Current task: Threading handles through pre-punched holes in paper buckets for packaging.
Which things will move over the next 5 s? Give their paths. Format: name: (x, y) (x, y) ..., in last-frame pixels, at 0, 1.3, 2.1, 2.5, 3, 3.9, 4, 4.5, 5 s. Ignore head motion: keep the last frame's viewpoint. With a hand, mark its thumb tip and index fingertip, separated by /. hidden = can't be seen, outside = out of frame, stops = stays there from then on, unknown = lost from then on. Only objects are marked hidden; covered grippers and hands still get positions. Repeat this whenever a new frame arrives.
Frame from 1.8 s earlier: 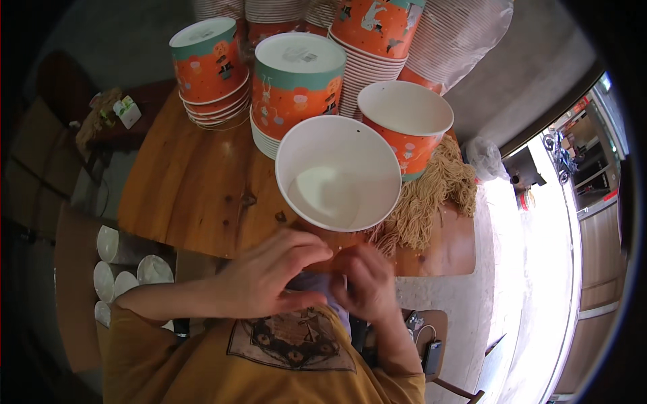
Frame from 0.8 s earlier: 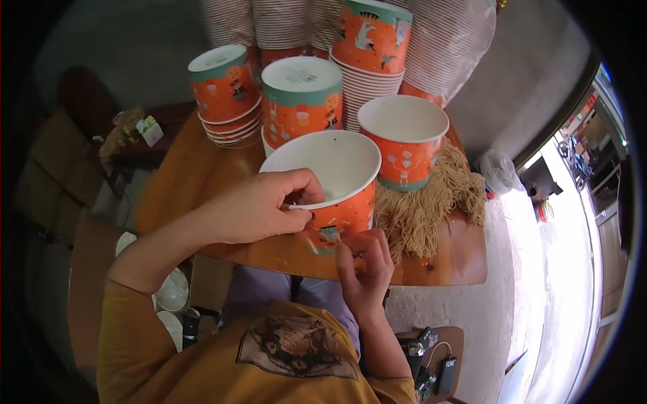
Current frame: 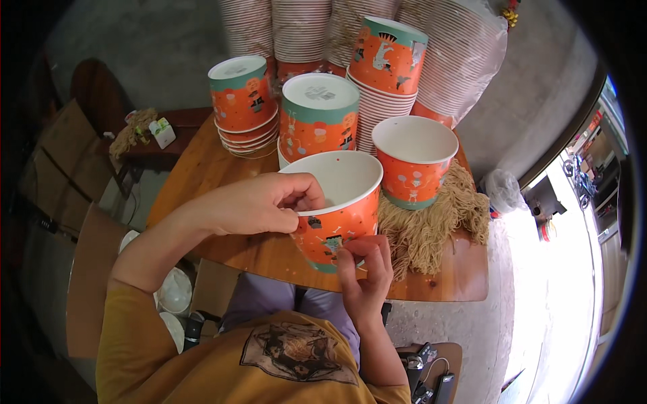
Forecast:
orange paper bucket: (332, 202) (341, 201) (336, 195) (338, 196) (341, 194) (335, 193) (335, 193) (331, 199) (297, 199)
piece of tan twine: hidden hidden hidden hidden hidden (365, 258) (365, 258) (356, 245) (347, 231)
left hand: (296, 226)/(315, 214) (325, 233)/(330, 228) (335, 246)/(350, 230) (339, 250)/(358, 231) (348, 247)/(362, 240) (340, 242)/(355, 224) (339, 243)/(354, 227) (355, 241)/(353, 242) (344, 226)/(340, 218)
right hand: (341, 252)/(347, 249) (339, 258)/(339, 254) (352, 248)/(354, 256) (351, 254)/(352, 263) (357, 245)/(354, 250) (351, 239)/(360, 246) (351, 239)/(360, 246) (358, 251)/(366, 253) (372, 241)/(378, 235)

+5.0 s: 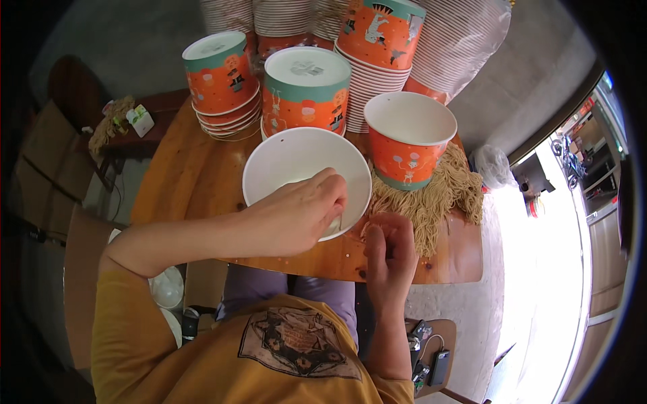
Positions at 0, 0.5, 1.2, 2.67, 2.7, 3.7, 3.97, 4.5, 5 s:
piece of tan twine: (341, 219) (335, 211) (331, 215) (326, 218) (326, 217) (324, 230) (341, 216) (350, 224) (358, 227)
left hand: (337, 214)/(333, 205) (339, 218)/(347, 202) (333, 190)/(333, 189) (323, 223)/(327, 223) (325, 221)/(328, 223) (347, 215)/(352, 211) (343, 211)/(346, 204) (342, 223)/(357, 198) (347, 228)/(357, 215)
right hand: (367, 228)/(374, 221) (350, 209)/(346, 209) (344, 214)/(346, 216) (332, 178)/(318, 177) (335, 177)/(321, 174) (331, 233)/(341, 231) (352, 233)/(353, 225) (358, 225)/(365, 217) (362, 230)/(368, 229)

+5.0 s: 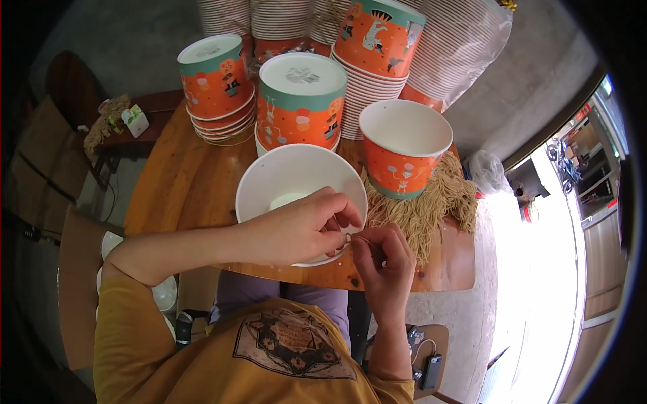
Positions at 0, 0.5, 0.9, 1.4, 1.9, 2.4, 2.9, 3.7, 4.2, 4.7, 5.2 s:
piece of tan twine: (352, 238) (360, 243) (354, 238) (355, 239) (368, 244) (356, 245) (359, 246) (360, 246) (349, 250) (348, 250) (352, 258)
left hand: (340, 239)/(350, 226) (346, 241)/(350, 231) (347, 243)/(352, 230) (348, 239)/(347, 228) (353, 235)/(356, 208) (354, 243)/(362, 203) (354, 244)/(358, 213) (352, 244)/(356, 217) (340, 250)/(348, 226) (328, 247)/(330, 240) (328, 240)/(327, 236)
right hand: (355, 241)/(362, 240) (357, 246)/(365, 241) (357, 244)/(366, 240) (354, 246)/(362, 242) (362, 245)/(371, 237) (367, 244)/(365, 238) (368, 243)/(365, 242) (371, 246)/(368, 241) (359, 246)/(362, 244) (355, 250)/(361, 248) (351, 263)/(364, 250)

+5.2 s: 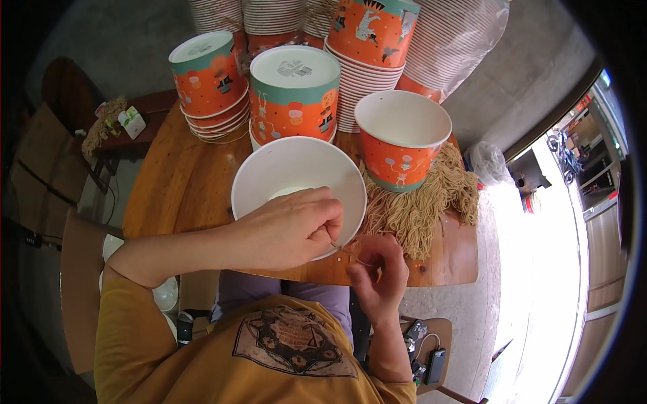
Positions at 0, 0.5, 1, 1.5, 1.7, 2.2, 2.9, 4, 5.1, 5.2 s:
orange paper bucket: (298, 196) (298, 196) (298, 196) (298, 196) (298, 196) (298, 196) (321, 204) (305, 195) (268, 188) (269, 192)
piece of tan twine: (349, 254) (344, 250) (338, 245) (348, 245) (351, 239) (348, 242) (317, 223) (300, 199) (316, 170) (316, 177)
left hand: (323, 235)/(322, 232) (326, 232)/(326, 228) (325, 238)/(334, 230) (337, 239)/(336, 228) (339, 237)/(336, 226) (323, 235)/(338, 225) (268, 246)/(281, 238) (275, 256)/(285, 245) (225, 143)/(227, 147) (237, 152)/(244, 149)
right hand: (348, 259)/(361, 245) (347, 252)/(353, 246) (339, 254)/(351, 247) (345, 249)/(363, 234) (345, 247)/(360, 231) (352, 249)/(359, 249) (334, 210)/(339, 205) (314, 186)/(324, 189) (400, 181)/(390, 175) (396, 182)/(384, 174)

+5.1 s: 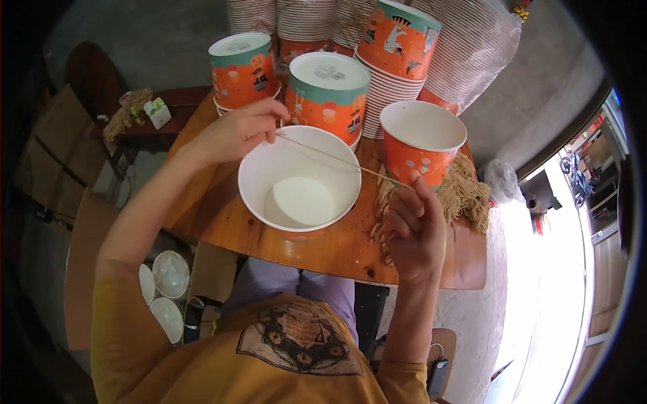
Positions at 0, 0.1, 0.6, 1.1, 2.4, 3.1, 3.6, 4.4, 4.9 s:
piece of tan twine: (349, 164) (349, 169) (373, 174) (363, 181) stops
left hand: (264, 133)/(266, 136) (278, 140)/(286, 138) (327, 258)/(341, 231) (320, 261)/(318, 244) (309, 233)/(319, 218) (322, 243)/(342, 227) (318, 241)/(324, 232) (318, 233)/(328, 211) (317, 215)/(329, 203)
right hand: (423, 179)/(414, 174) (420, 178)/(410, 170) (423, 186)/(413, 175) (326, 268)/(331, 251) (342, 235)/(349, 237) (338, 246)/(346, 245) (329, 247)/(335, 248) (330, 234)/(340, 236) (331, 231)/(339, 233)

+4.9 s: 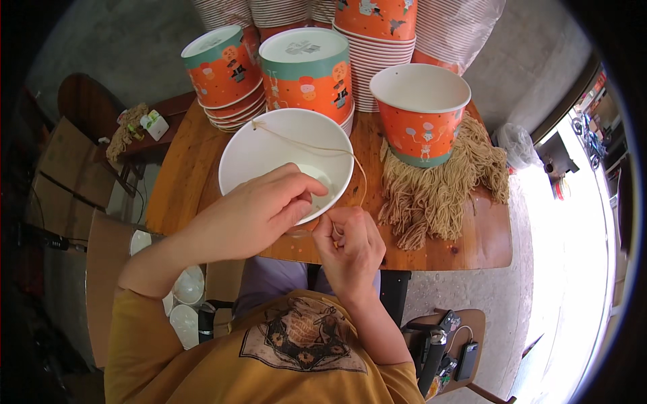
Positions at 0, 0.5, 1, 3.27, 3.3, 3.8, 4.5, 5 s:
orange paper bucket: (287, 170) (278, 159) stops
piece of tan twine: (353, 156) (340, 152) (341, 147) (299, 155) (299, 156) (288, 154) (298, 154) (300, 157)
left hand: (304, 204)/(316, 189) (309, 189)/(306, 186) (333, 203)/(340, 196) (355, 195)/(357, 195) (353, 200)/(354, 197) (349, 189)/(353, 189) (347, 199)/(355, 175) (347, 211)/(349, 202)
right hand: (327, 219)/(334, 221) (349, 216)/(355, 208) (347, 202)/(346, 187) (360, 206)/(368, 199) (359, 206)/(367, 199) (344, 214)/(351, 205) (357, 205)/(363, 200) (362, 209)/(369, 208)

